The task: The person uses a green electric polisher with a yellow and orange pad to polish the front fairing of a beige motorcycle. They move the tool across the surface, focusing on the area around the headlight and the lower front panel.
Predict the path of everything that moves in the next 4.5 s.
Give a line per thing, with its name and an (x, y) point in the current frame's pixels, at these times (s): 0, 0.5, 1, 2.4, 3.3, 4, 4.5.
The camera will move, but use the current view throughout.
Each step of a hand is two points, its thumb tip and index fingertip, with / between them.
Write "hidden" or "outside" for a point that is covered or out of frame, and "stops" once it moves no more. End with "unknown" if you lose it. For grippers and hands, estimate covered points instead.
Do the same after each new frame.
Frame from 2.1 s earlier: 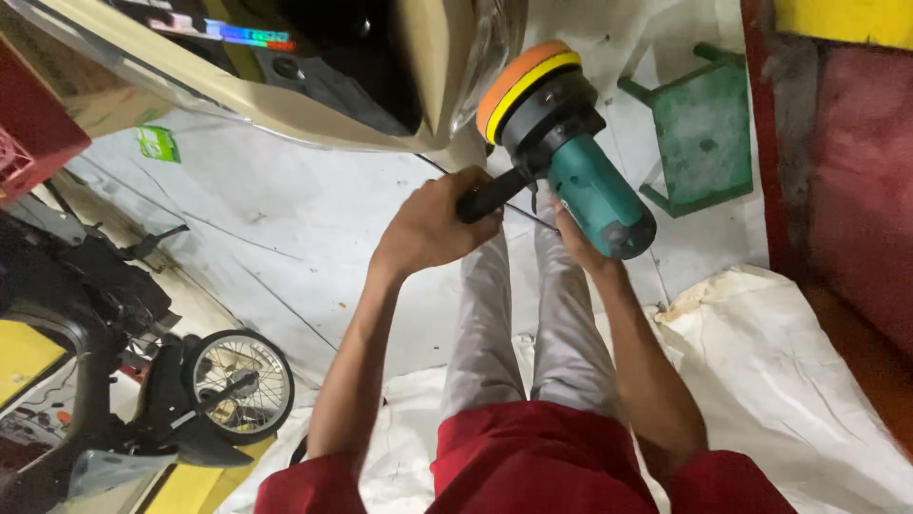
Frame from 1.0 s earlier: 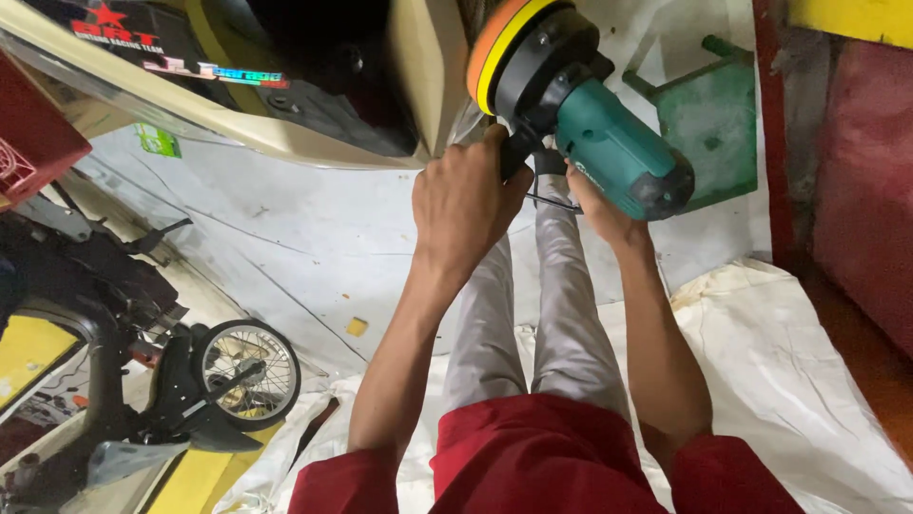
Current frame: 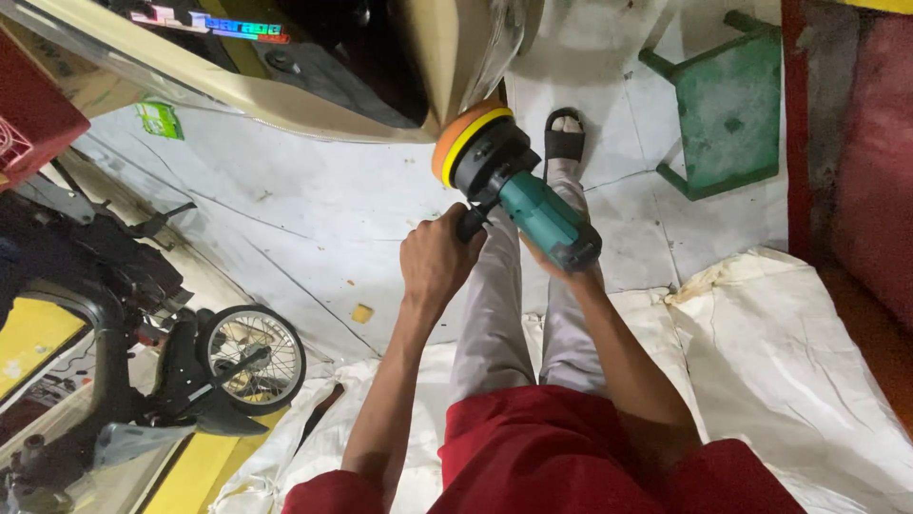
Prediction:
green electric polisher with orange and yellow pad: (514, 183) (560, 123) (621, 34) (526, 125) (547, 100) (511, 166) (559, 102)
left hand: (479, 231)/(464, 224) (502, 183)/(483, 166) (532, 104)/(509, 64) (480, 196)/(462, 171) (496, 174)/(472, 156) (472, 215)/(455, 209) (493, 156)/(477, 149)
right hand: (543, 209)/(547, 196) (560, 184)/(564, 174) (604, 110)/(608, 97) (552, 189)/(544, 178) (556, 163)/(557, 145) (519, 215)/(521, 203) (545, 158)/(549, 173)

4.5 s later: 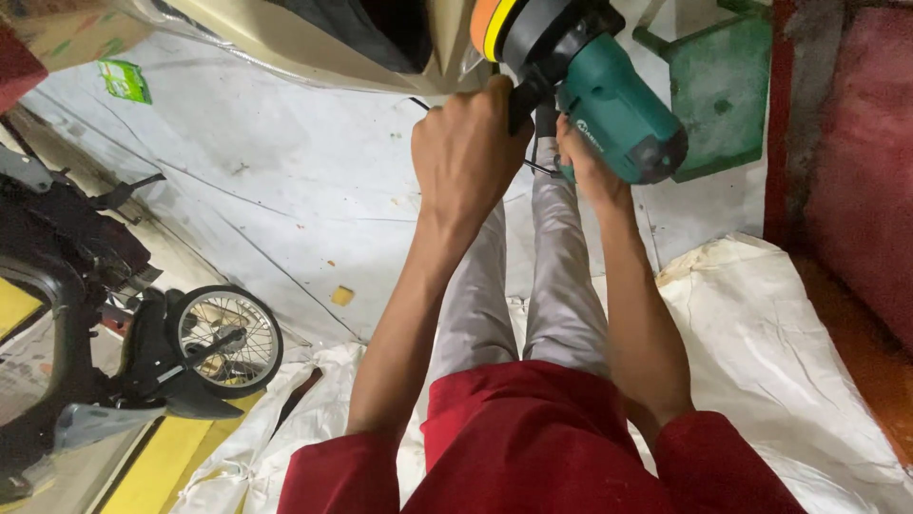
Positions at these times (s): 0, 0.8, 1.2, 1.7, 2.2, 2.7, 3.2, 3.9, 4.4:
green electric polisher with orange and yellow pad: (582, 64) (516, 147) (544, 106) (552, 98) (532, 133) (572, 95) (538, 145) (538, 143) (562, 108)
left hand: (516, 115)/(499, 108) (479, 192)/(466, 194) (502, 163)/(482, 151) (506, 150)/(494, 139) (494, 183)/(477, 183) (543, 141)/(522, 124) (513, 179)/(491, 175) (516, 174)/(493, 165) (528, 149)/(504, 134)
right hand: (559, 127)/(561, 145) (515, 198)/(518, 189) (531, 167)/(536, 158) (545, 158)/(545, 163) (531, 186)/(532, 182) (550, 162)/(552, 161) (526, 199)/(525, 202) (533, 193)/(537, 200) (548, 168)/(553, 169)

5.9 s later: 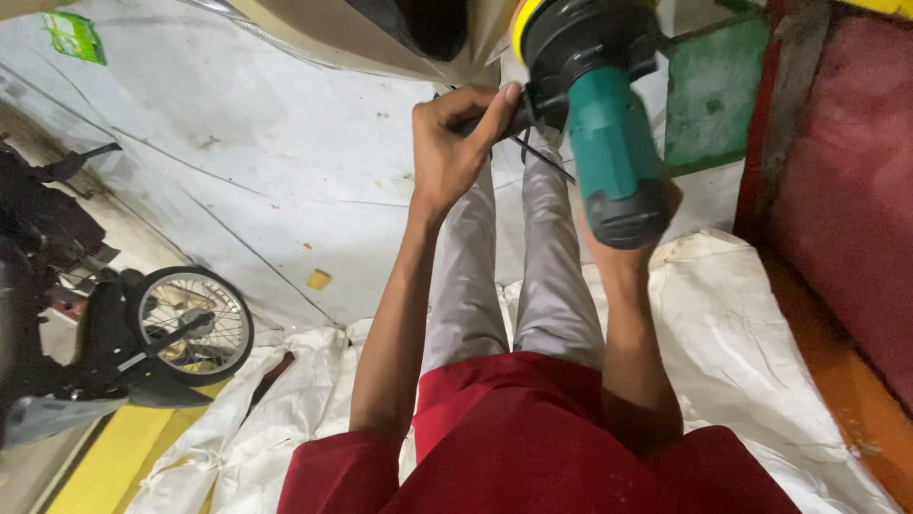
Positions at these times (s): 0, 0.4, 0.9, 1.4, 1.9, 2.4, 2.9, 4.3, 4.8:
green electric polisher with orange and yellow pad: (599, 89) (660, 52) (537, 150) (613, 74) (540, 128) (581, 69) (573, 68) (530, 119) (595, 81)
left hand: (510, 91)/(511, 106) (553, 47)/(555, 73) (469, 156)/(474, 173) (512, 83)/(511, 92) (475, 138)/(473, 151) (568, 104)/(569, 90) (649, 97)/(618, 111) (624, 141)/(583, 160) (692, 108)/(649, 111)
right hand: (586, 168)/(599, 158) (625, 146)/(640, 139) (545, 217)/(566, 191) (592, 161)/(595, 154) (542, 190)/(550, 177) (532, 108)/(534, 147) (543, 132)/(535, 163) (547, 165)/(515, 187) (580, 136)/(554, 150)

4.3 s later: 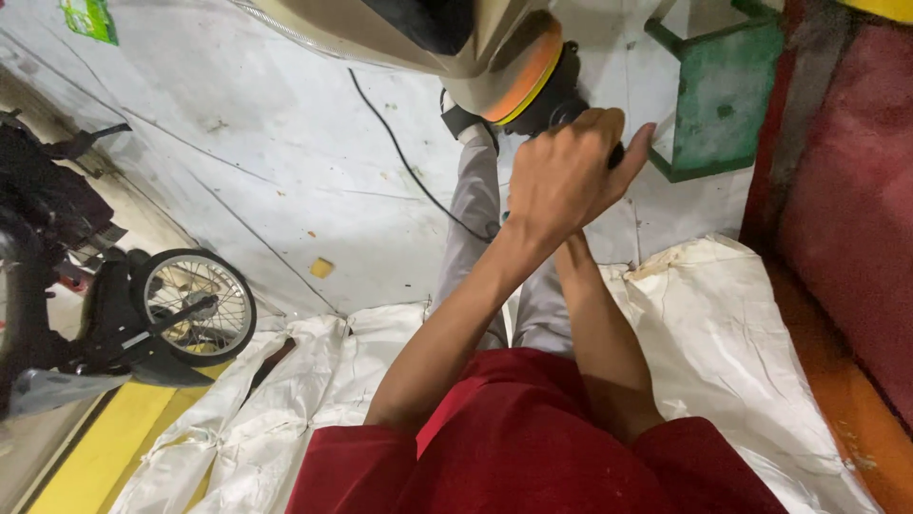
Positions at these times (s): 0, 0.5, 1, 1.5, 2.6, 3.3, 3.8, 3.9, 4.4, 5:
green electric polisher with orange and yellow pad: (549, 103) (619, 66) (545, 101) (640, 33) (606, 91) (409, 208) (380, 207) (376, 204) (290, 175) (298, 174)
left hand: (652, 131)/(606, 149) (731, 97)/(682, 99) (652, 120)/(606, 132) (749, 96)/(693, 81) (575, 181)/(582, 131) (380, 214)/(369, 205) (320, 209)/(320, 200) (307, 210)/(309, 196) (282, 174)/(267, 141) (291, 170)/(270, 154)
right hand: (561, 153)/(526, 175) (594, 124)/(566, 138) (557, 149)/(529, 170) (658, 105)/(611, 113) (597, 148)/(602, 119) (429, 264)/(442, 222) (409, 225)/(394, 235) (411, 226)/(387, 231) (288, 247)/(313, 208) (295, 249)/(315, 209)

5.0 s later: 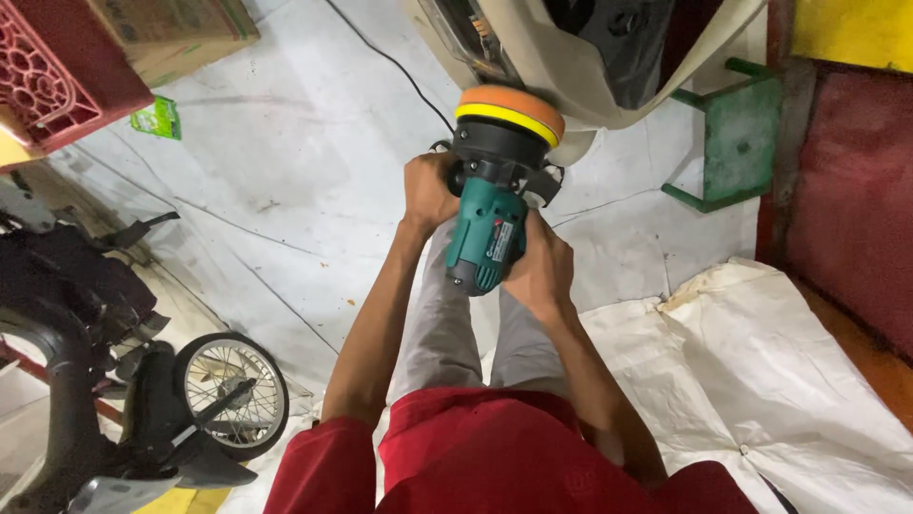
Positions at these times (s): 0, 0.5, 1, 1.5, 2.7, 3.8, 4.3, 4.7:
green electric polisher with orange and yellow pad: (495, 186) (481, 178) (513, 183) (472, 184) (528, 184) (475, 179) (512, 180) (458, 180)
left hand: (483, 184)/(457, 175) (472, 173)/(450, 167) (501, 186)/(476, 169) (463, 192)/(441, 189) (498, 202)/(487, 204) (445, 195)/(435, 197) (477, 193)/(470, 188) (440, 193)/(423, 189)
right hand: (493, 251)/(519, 211) (484, 246)/(512, 211) (526, 236)/(542, 203) (505, 241)/(518, 204) (559, 210)/(559, 207) (498, 228)/(504, 199) (532, 213)/(540, 206) (496, 213)/(507, 198)

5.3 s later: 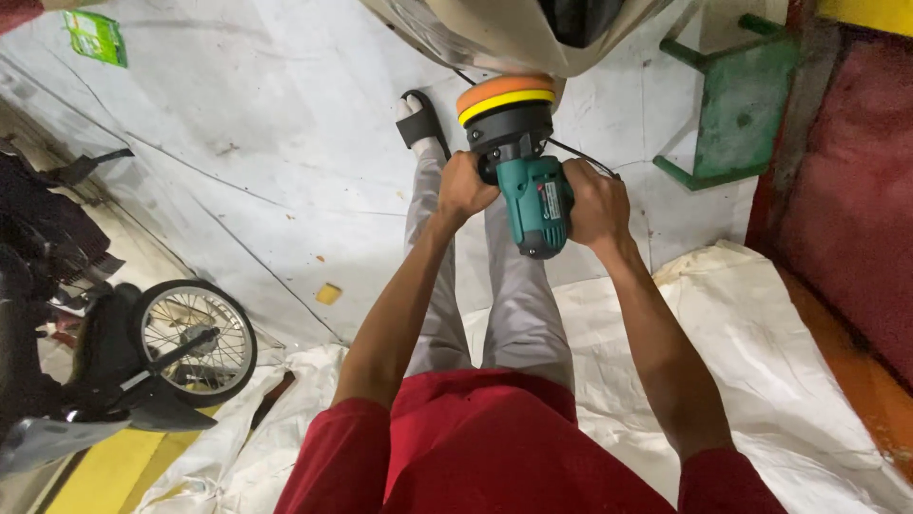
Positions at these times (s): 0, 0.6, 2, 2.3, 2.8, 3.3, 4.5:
green electric polisher with orange and yellow pad: (521, 163) (537, 159) (509, 164) (480, 165) (489, 167) (496, 170) (416, 198)
left hand: (503, 176)/(489, 171) (496, 159)/(488, 144) (479, 165)/(460, 158) (471, 158)/(440, 144) (469, 171)/(443, 166) (462, 180)/(455, 172) (364, 213)/(366, 203)
right hand: (562, 195)/(566, 181) (530, 205)/(553, 194) (534, 193)/(538, 189) (511, 192)/(524, 161) (497, 220)/(524, 201) (507, 224)/(524, 210) (426, 246)/(436, 227)

